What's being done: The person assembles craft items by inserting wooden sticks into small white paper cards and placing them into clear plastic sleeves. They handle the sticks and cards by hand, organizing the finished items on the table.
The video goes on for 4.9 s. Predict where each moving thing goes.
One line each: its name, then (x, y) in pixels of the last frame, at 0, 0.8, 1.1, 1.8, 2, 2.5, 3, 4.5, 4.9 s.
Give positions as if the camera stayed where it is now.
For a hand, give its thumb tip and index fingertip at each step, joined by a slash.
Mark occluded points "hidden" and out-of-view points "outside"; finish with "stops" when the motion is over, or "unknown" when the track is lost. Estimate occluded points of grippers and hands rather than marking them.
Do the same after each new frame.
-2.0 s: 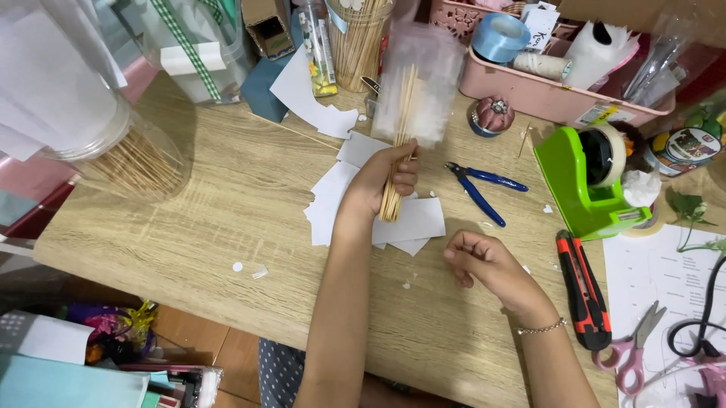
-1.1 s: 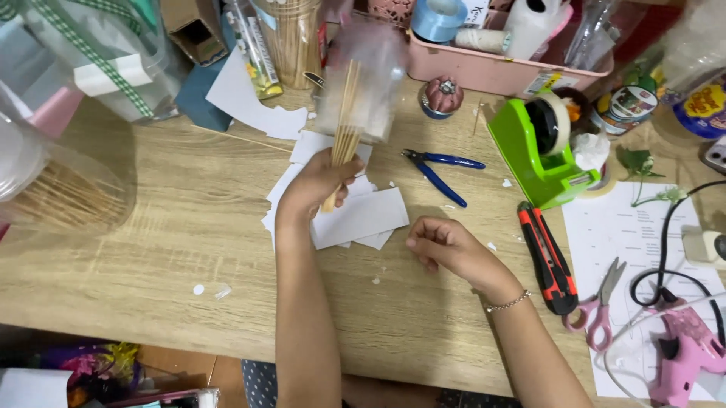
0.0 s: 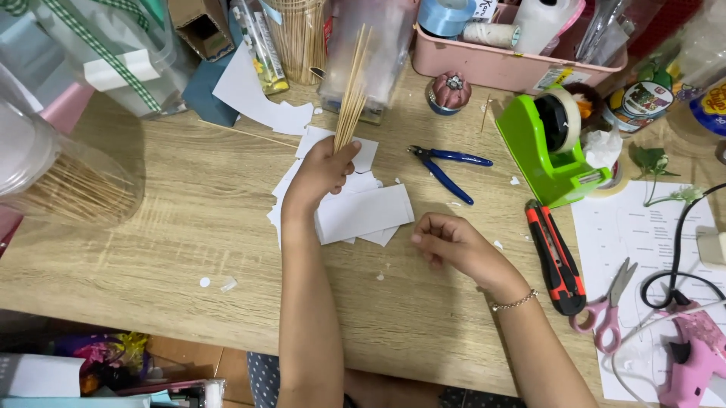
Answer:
left hand: (357, 144)/(354, 157) (328, 116)/(343, 143) (330, 116)/(344, 144) (333, 118)/(344, 143) (333, 119)/(344, 142) (247, 110)/(250, 108) outside outside (315, 202)/(279, 174)
right hand: (415, 240)/(415, 246) (413, 238)/(413, 247) (412, 239)/(413, 248) (411, 238)/(413, 246) (412, 238)/(413, 246) (415, 239)/(414, 248) (437, 206)/(438, 217) stops

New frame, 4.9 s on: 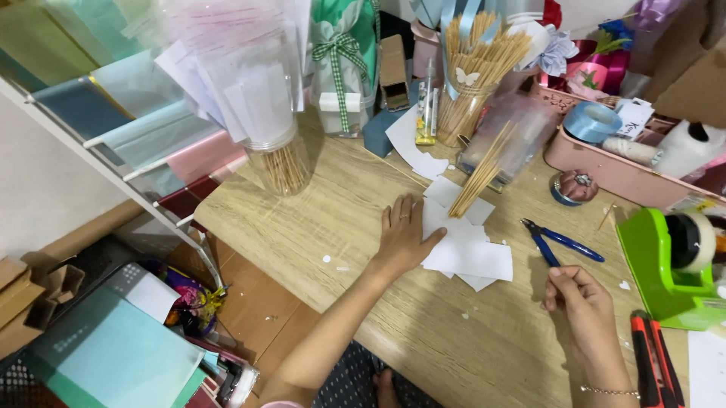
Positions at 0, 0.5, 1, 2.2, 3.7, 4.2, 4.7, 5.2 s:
stack of white paper cards: (459, 245) (487, 287) (508, 315) (502, 295) (487, 299) (486, 300) (487, 300) (499, 309)
single white paper card: (472, 258) (499, 305) (522, 318) (512, 298) (495, 294) (493, 292) (489, 291) (498, 303)
left hand: (443, 228)/(419, 199) (478, 270)/(453, 238) (495, 364)/(500, 268) (480, 319)/(486, 262) (487, 317)/(505, 252) (489, 316)/(501, 256) (478, 319)/(487, 237) (477, 319)/(504, 251)
right hand: (551, 273)/(551, 279) (542, 274)/(542, 274) (536, 345)/(532, 268) (554, 280)/(545, 261) (500, 287)/(501, 266) (493, 320)/(510, 273) (494, 310)/(514, 271) (534, 270)/(531, 272)

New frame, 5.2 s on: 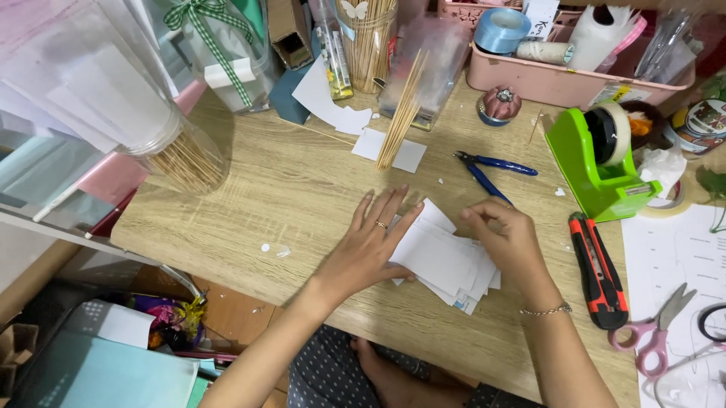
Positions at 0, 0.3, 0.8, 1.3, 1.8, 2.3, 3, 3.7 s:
stack of white paper cards: (442, 258) (438, 260) (448, 266) (449, 266) (450, 266) (448, 270) (451, 266) (457, 217)
single white paper card: (437, 255) (434, 254) (452, 200) (454, 200) (439, 263) (444, 265) (448, 262) hidden
left hand: (413, 280)/(422, 206) (412, 282)/(421, 207) (413, 278)/(422, 212) (416, 291)/(426, 210) (415, 288)/(430, 215) (424, 285)/(436, 217) (426, 281)/(438, 215) (440, 227)/(417, 167)
right hand: (460, 214)/(458, 217) (445, 230)/(445, 211) (493, 201)/(494, 187) (482, 228)/(479, 192) (486, 218)/(481, 201) (430, 257)/(443, 239) (448, 266)/(436, 231) (483, 229)/(480, 189)

